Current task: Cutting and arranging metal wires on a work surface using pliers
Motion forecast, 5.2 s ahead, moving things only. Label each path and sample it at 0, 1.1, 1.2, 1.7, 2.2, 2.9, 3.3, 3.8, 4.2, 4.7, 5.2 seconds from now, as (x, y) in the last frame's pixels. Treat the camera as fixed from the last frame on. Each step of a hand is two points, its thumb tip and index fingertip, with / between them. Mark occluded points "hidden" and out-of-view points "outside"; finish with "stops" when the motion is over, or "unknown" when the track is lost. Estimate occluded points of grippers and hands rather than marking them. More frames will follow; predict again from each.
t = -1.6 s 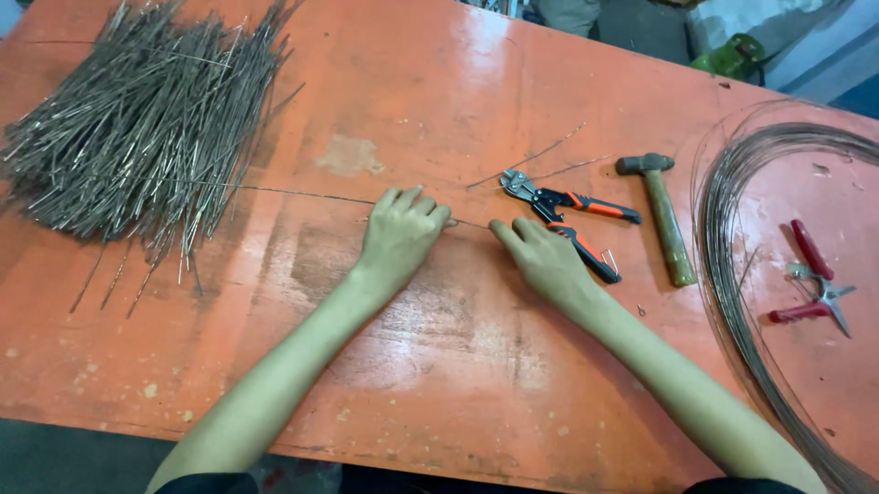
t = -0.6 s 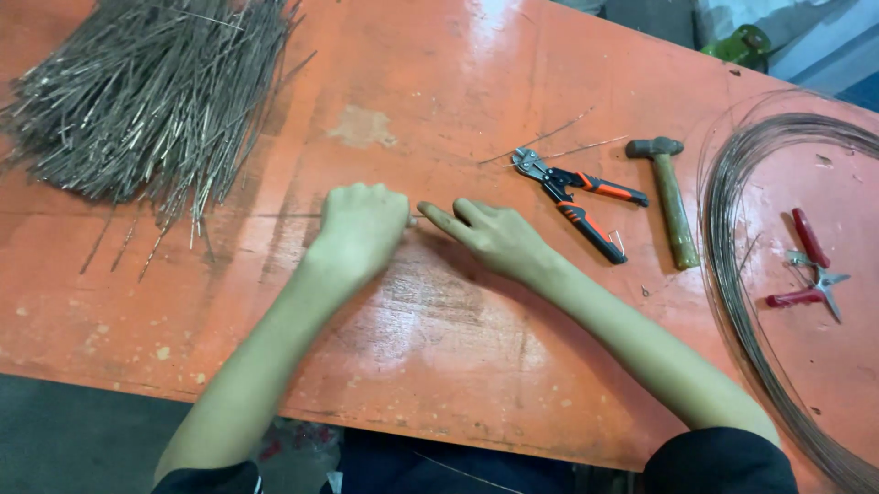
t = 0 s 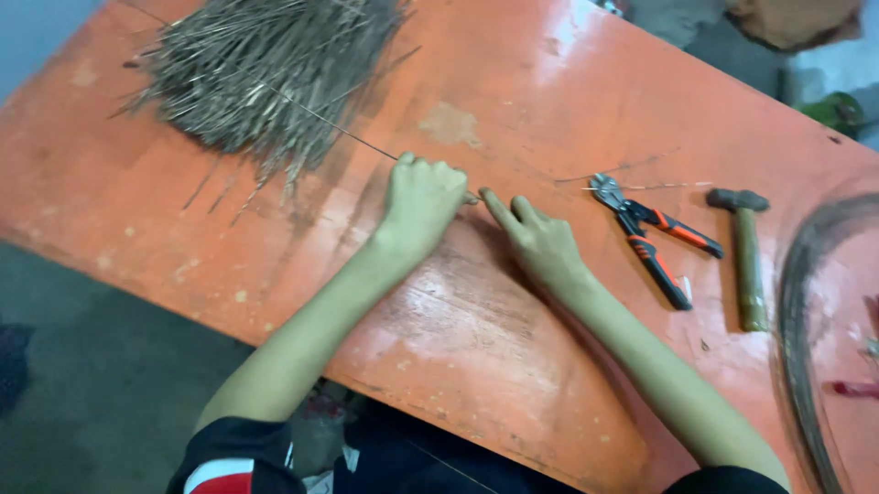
long thin metal wire: (336, 128) (421, 186) (437, 180) (290, 231) (304, 159) (203, 229) (250, 230) (566, 89) (523, 130) (495, 155) (493, 174)
left hand: (469, 194)/(451, 190) (530, 211)/(536, 220) (509, 215)/(515, 223) (443, 207)/(446, 210) (401, 208)/(385, 198) (187, 232)/(82, 254) (340, 223)/(386, 263) (744, 180)/(749, 196) (616, 170)/(614, 161) (605, 215)/(615, 212) (593, 209)/(603, 209)
right hand: (510, 221)/(487, 197) (609, 274)/(577, 244) (593, 265)/(557, 238) (500, 218)/(459, 217) (480, 240)/(447, 219) (331, 264)/(261, 220) (569, 221)/(526, 199) outside (761, 211)/(767, 230) (705, 220)/(709, 242) (716, 220)/(719, 245)

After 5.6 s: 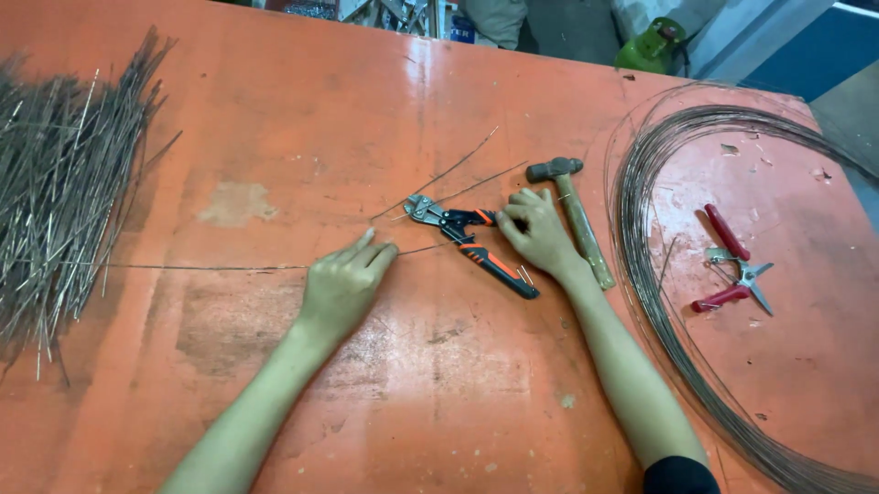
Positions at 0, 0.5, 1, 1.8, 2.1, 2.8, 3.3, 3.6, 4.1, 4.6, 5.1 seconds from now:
long thin metal wire: (261, 269) (267, 269) (274, 268) (245, 262) (251, 270) (260, 270) (259, 275) (255, 275) stops
left hand: (380, 258)/(393, 254) (385, 246)/(387, 239) (391, 250)/(403, 231) (384, 242)/(357, 251) (392, 243)/(360, 255) (395, 249)/(369, 256) stops
right hand: (497, 219)/(512, 232) (479, 217)/(490, 176) (437, 240)/(459, 203) (437, 244)/(481, 172) (441, 234)/(491, 166) (434, 247)/(486, 162) (435, 247)/(484, 162) stops

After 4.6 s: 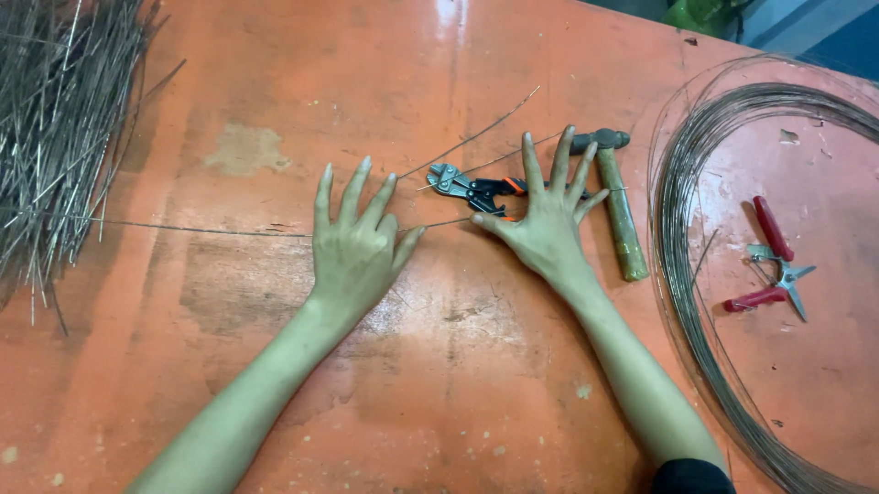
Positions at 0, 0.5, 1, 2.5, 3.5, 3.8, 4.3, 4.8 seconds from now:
long thin metal wire: (268, 233) (266, 229) (253, 223) (237, 211) (225, 206) (218, 208) (225, 214) (222, 206)
orange and black cutting pliers: (492, 196) (492, 196) (492, 196) (575, 228) (483, 262) (475, 255) stops
left hand: (428, 220)/(393, 220) (430, 218)/(392, 218) (425, 216)/(393, 210) (418, 196)/(386, 192) (421, 198)/(389, 195) (418, 198)/(387, 196) (423, 196)/(392, 196) (428, 196)/(393, 193)
right hand: (464, 218)/(524, 131) (467, 217)/(526, 129) (513, 247)/(549, 208) (595, 262)/(596, 270) (499, 306)/(492, 301) (483, 300)/(477, 298) (481, 307)/(484, 304) (475, 309)/(478, 308)

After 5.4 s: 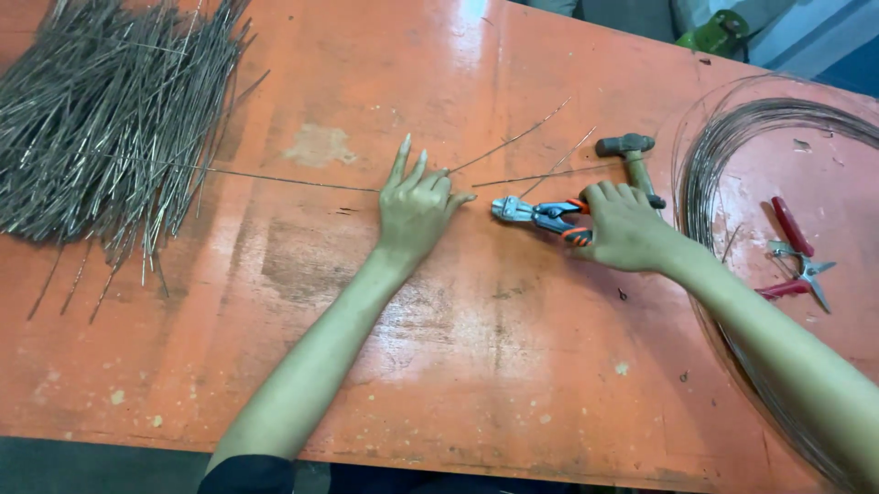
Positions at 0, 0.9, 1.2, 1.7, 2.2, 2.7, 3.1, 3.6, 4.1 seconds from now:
long thin metal wire: (254, 176) (262, 148) (264, 145) (260, 131) (268, 174) (312, 180) (301, 169) (211, 255) (364, 236)
left hand: (483, 189)/(448, 184) (498, 236)/(475, 223) (493, 229)/(471, 222) (430, 200)/(433, 196) (383, 188)/(377, 187) (421, 194)/(409, 185) (435, 214)/(428, 212) (319, 233)/(324, 240) (515, 225)/(534, 237)
right hand: (565, 254)/(586, 207) (499, 253)/(500, 237) (507, 246)/(501, 235) (464, 218)/(455, 205) (479, 238)/(453, 209) (516, 240)/(485, 206) (514, 264)/(489, 217) (414, 251)/(374, 228) (630, 221)/(578, 198)

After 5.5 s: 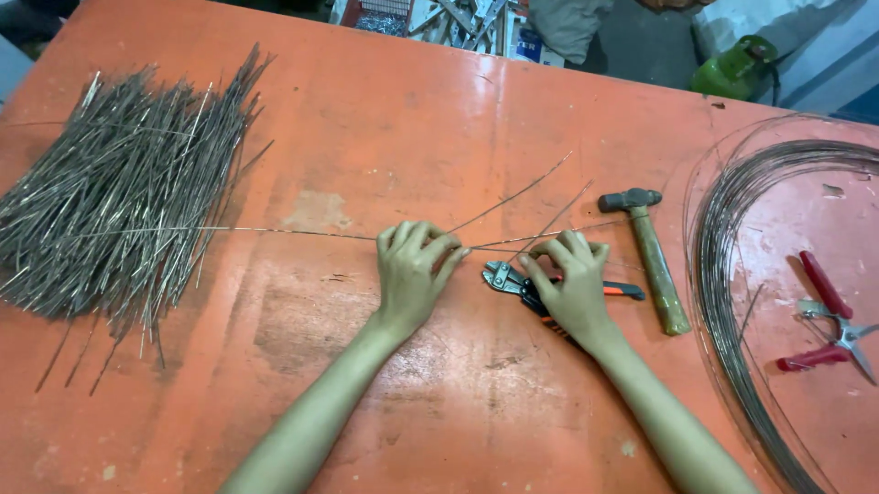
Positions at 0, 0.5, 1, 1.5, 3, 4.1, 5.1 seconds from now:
long thin metal wire: (323, 233) (326, 241) (323, 244) (329, 247) (342, 247) stops
left hand: (463, 248)/(457, 246) (474, 259)/(464, 260) (467, 265)/(457, 267) (469, 264)/(456, 269) (478, 262)/(471, 260) (462, 249)/(449, 250) (482, 262)/(462, 267)
right hand: (520, 258)/(533, 258) (516, 266)/(548, 273) (513, 268)/(544, 278) (515, 270)/(546, 279) (521, 264)/(552, 262) (544, 251)/(547, 245) (533, 263)/(568, 259)

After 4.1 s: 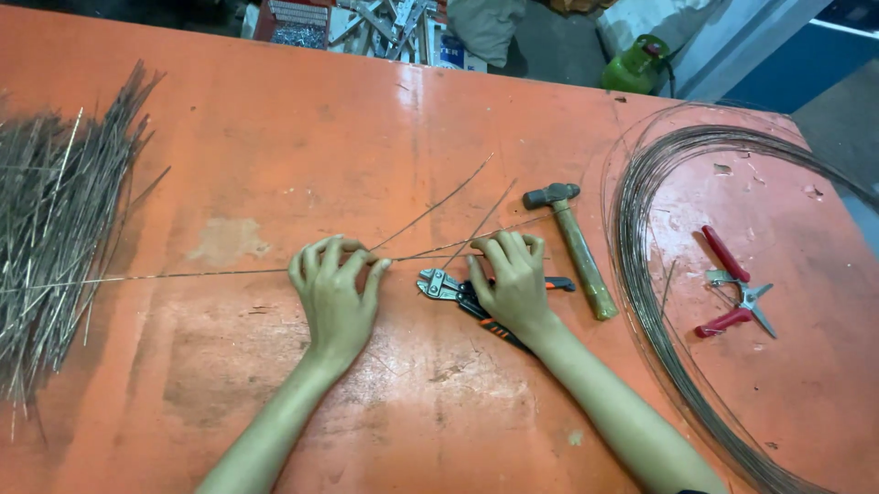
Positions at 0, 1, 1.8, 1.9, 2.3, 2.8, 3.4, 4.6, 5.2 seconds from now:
long thin metal wire: (254, 270) (248, 276) (249, 270) (249, 270) (248, 270) (253, 277) (243, 265) (263, 322) (266, 322)
left hand: (388, 262)/(374, 266) (407, 274)/(388, 281) (393, 262)/(376, 271) (393, 263)/(377, 271) (394, 263)/(376, 272) (401, 269)/(384, 278) (379, 257)/(363, 260) (377, 281)/(375, 261) (386, 285)/(380, 260)
right hand: (469, 255)/(472, 248) (460, 269)/(493, 260) (453, 261)/(478, 247) (452, 263)/(481, 258) (451, 268)/(490, 266) (448, 266)/(488, 269) (458, 257)/(500, 260) (468, 251)/(496, 240) (438, 274)/(478, 196)

